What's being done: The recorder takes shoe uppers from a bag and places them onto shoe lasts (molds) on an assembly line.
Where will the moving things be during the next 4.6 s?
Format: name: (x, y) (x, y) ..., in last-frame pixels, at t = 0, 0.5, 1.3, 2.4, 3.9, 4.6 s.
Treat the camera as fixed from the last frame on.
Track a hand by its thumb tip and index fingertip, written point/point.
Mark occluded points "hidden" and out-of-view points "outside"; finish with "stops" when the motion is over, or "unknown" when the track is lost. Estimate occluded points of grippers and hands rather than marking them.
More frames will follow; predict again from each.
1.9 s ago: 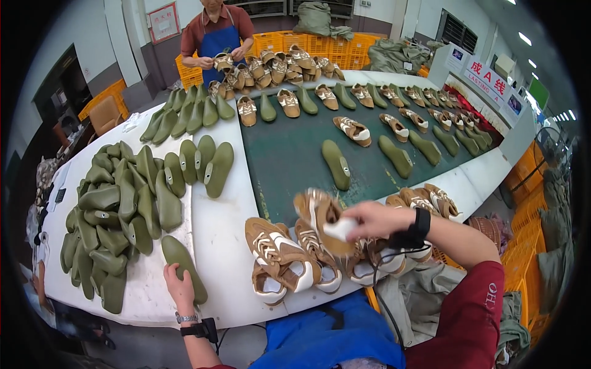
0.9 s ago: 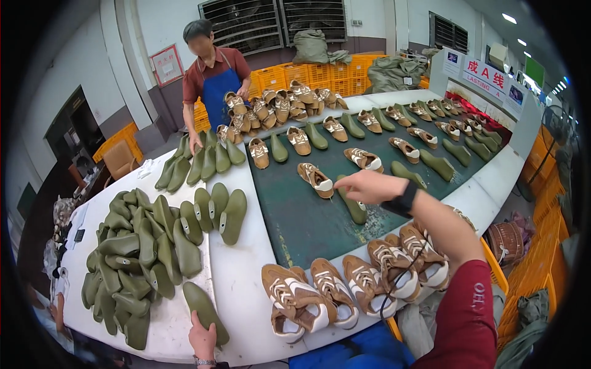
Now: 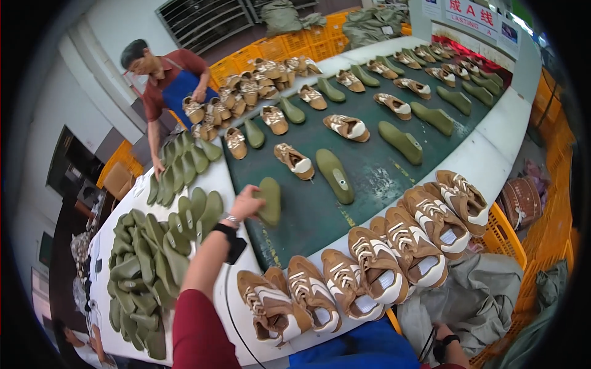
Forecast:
green shoe last: (269, 200) (297, 196) stops
grey-green woven sack: (457, 303) (464, 292) (448, 336) (453, 337) (205, 148) (212, 139)
left hand: (264, 200)/(259, 188) (264, 232)/(265, 212) (409, 317)/(420, 311) (429, 345)/(436, 341) (222, 348)/(219, 345) (223, 348)/(218, 344)
right hand: (430, 329)/(431, 324) (516, 296)/(516, 292) (459, 360)/(487, 324) (431, 337)/(438, 314) (240, 113)/(252, 100) (209, 129)/(222, 105)

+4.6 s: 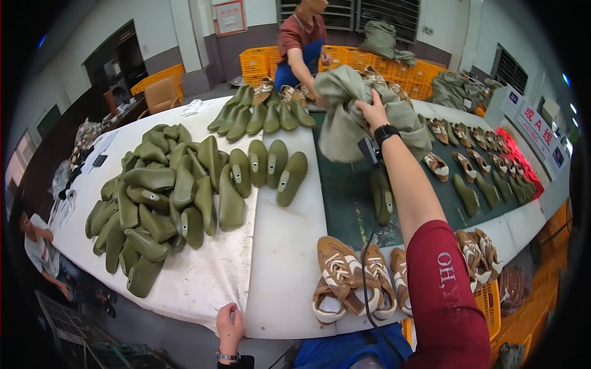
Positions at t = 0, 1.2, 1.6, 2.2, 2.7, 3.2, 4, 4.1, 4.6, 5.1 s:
green shoe last: (291, 178) (291, 178) (291, 178) (291, 178) (291, 178) (292, 178) (312, 197) (318, 211) (323, 224) (320, 216)
green shoe last: (276, 162) (276, 162) (276, 162) (276, 162) (276, 162) (276, 162) (290, 195) (294, 209) (298, 225) (298, 222)
green shoe last: (258, 162) (258, 162) (258, 162) (258, 162) (258, 162) (259, 160) (269, 192) (272, 207) (275, 224) (275, 224)
green shoe last: (240, 172) (240, 172) (240, 172) (240, 172) (240, 172) (238, 159) (246, 192) (248, 207) (253, 233) (253, 233)
green shoe last: (230, 198) (230, 198) (230, 198) (230, 198) (230, 198) (230, 198) (230, 198) (230, 198) (226, 203) (228, 239)
brown and white shoe upper: (346, 272) (351, 245) (361, 171) (362, 160) stops
grey-green woven sack: (360, 113) (362, 57) (362, 57) hidden hidden hidden hidden hidden hidden hidden
left hand: (237, 313)/(234, 306) (330, 306)/(316, 285) (318, 321)/(309, 307) (321, 322)/(314, 310) (163, 275)/(160, 253) (267, 163)/(247, 152) (271, 200)/(261, 187) (274, 217)/(265, 202) (234, 234)/(221, 204) (234, 242)/(213, 223)
right hand: (356, 101)/(370, 90) (376, 284)/(374, 263) (367, 185)/(367, 174) (276, 189)/(279, 177) (285, 196)/(286, 177) (282, 186)/(288, 166) (302, 203)/(289, 186) (306, 219)/(293, 201) (311, 233)/(296, 216) (312, 223)/(306, 208)

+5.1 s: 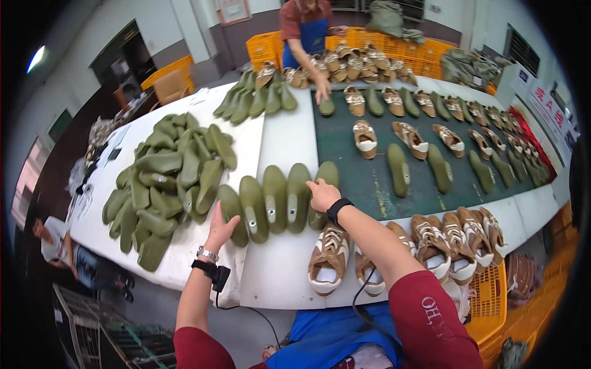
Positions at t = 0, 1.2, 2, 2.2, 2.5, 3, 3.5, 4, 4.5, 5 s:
green shoe last: (324, 192) (364, 188) stops
clear plastic bag: hidden hidden (442, 316) (441, 318) (442, 316) (463, 314) (443, 312) (443, 313) (444, 312) (434, 313)
left hand: (238, 217)/(219, 199) (265, 213)/(248, 204) (243, 204)/(230, 194) (242, 205)/(230, 196) (238, 209)/(226, 203) (246, 213)/(233, 210) (246, 216)/(231, 211) (257, 226)/(235, 216) (250, 227)/(243, 219) (264, 267)/(256, 256)
right hand: (315, 198)/(309, 183) (408, 302)/(395, 300) (394, 361)/(394, 357) (411, 346)/(414, 343) (388, 361)/(387, 360) (492, 321)/(489, 321) (462, 312)/(472, 307) (439, 315)/(442, 314) (430, 308)/(432, 305) (389, 314)/(387, 313)

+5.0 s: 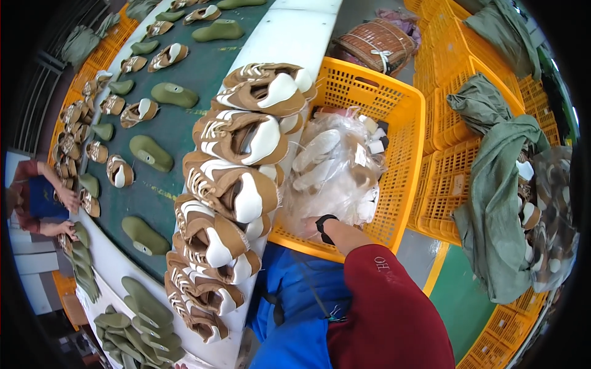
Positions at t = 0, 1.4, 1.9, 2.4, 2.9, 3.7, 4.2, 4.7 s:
brown and white shoe upper: (204, 284) (204, 284) (204, 284) (204, 284) (199, 278) (110, 234) (111, 206) (111, 206)
brown and white shoe upper: (196, 312) (196, 312) (196, 312) (199, 302) (199, 294) (199, 294) (199, 294) (191, 290)
clear plastic bag: (332, 177) (324, 193) stops
left hand: outside/(180, 364) (235, 343)/(222, 337) (208, 345)/(196, 345) (218, 345)/(207, 349) (218, 345)/(207, 348) (220, 341)/(209, 341) (220, 340)/(208, 339) (230, 323)/(208, 315)
right hand: (306, 224)/(307, 222) (315, 254)/(315, 250) (232, 345)/(221, 341) (191, 328)/(190, 322) (244, 304)/(230, 298) (119, 247)/(117, 237) (129, 249)/(130, 248) (223, 337)/(215, 334)

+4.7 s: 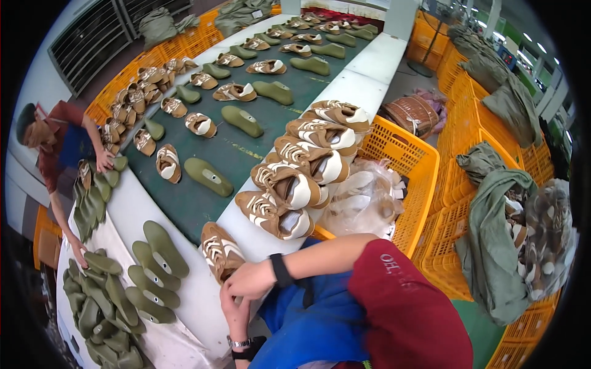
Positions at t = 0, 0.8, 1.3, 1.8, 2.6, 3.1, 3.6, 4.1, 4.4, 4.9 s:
green shoe last: (166, 248) (166, 248) (166, 248) (166, 248) (166, 248) (164, 255) (209, 258) stops
green shoe last: (156, 266) (156, 266) (156, 266) (156, 266) (156, 266) (149, 265) (194, 270) stops
green shoe last: (153, 286) (153, 286) (153, 286) (153, 286) (153, 286) (153, 286) (153, 285) (163, 261) stops
green shoe last: (150, 305) (150, 305) (150, 305) (150, 305) (150, 305) (150, 305) (143, 304) (169, 300) stops
green shoe last: (121, 300) (121, 300) (121, 300) (121, 300) (121, 300) (121, 300) (121, 300) (121, 300) (132, 307) (171, 341)
brown and white shoe upper: (223, 253) (243, 232) (233, 235) (234, 237) (235, 238) (238, 237) (234, 241) (224, 241) stops
right hand: (244, 299)/(235, 296) (263, 268)/(264, 258) (253, 274)/(253, 260) (255, 276)/(254, 264) (258, 272)/(258, 262) (263, 270)/(263, 259) (257, 269)/(251, 257) (222, 280)/(201, 265) (227, 279)/(210, 267) (226, 278)/(212, 266)

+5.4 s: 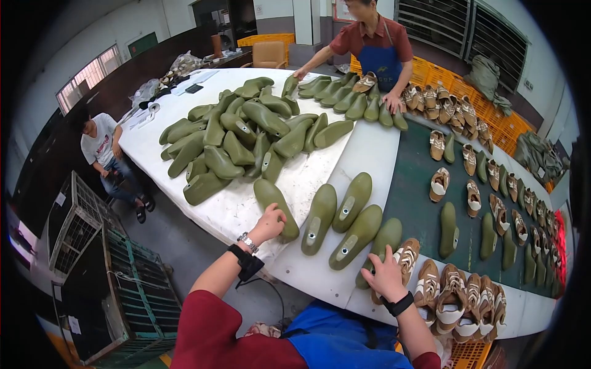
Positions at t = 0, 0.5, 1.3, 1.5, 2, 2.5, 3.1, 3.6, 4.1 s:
green shoe last: (380, 251) (380, 251) (380, 251) (380, 251) (380, 251) (391, 245) (407, 197) (411, 195) (411, 195)
green shoe last: (275, 208) (283, 211) (302, 209) (300, 201) (307, 200) stops
brown and white shoe upper: (402, 263) (402, 263) (402, 263) (402, 263) (402, 263) (402, 263) (402, 263) (413, 270) (421, 211)
left hand: (281, 223)/(283, 219) (296, 218)/(288, 206) (335, 218)/(317, 212) (331, 222)/(316, 214) (321, 215)/(308, 212) (327, 224)/(321, 208) stops
right hand: (365, 271)/(371, 256) (366, 270)/(372, 255) (370, 267)/(379, 250) (367, 279)/(374, 257) (363, 276)/(378, 260) (374, 269)/(376, 265) (406, 209)/(405, 204) (389, 300)/(395, 296) (419, 230)/(419, 221)

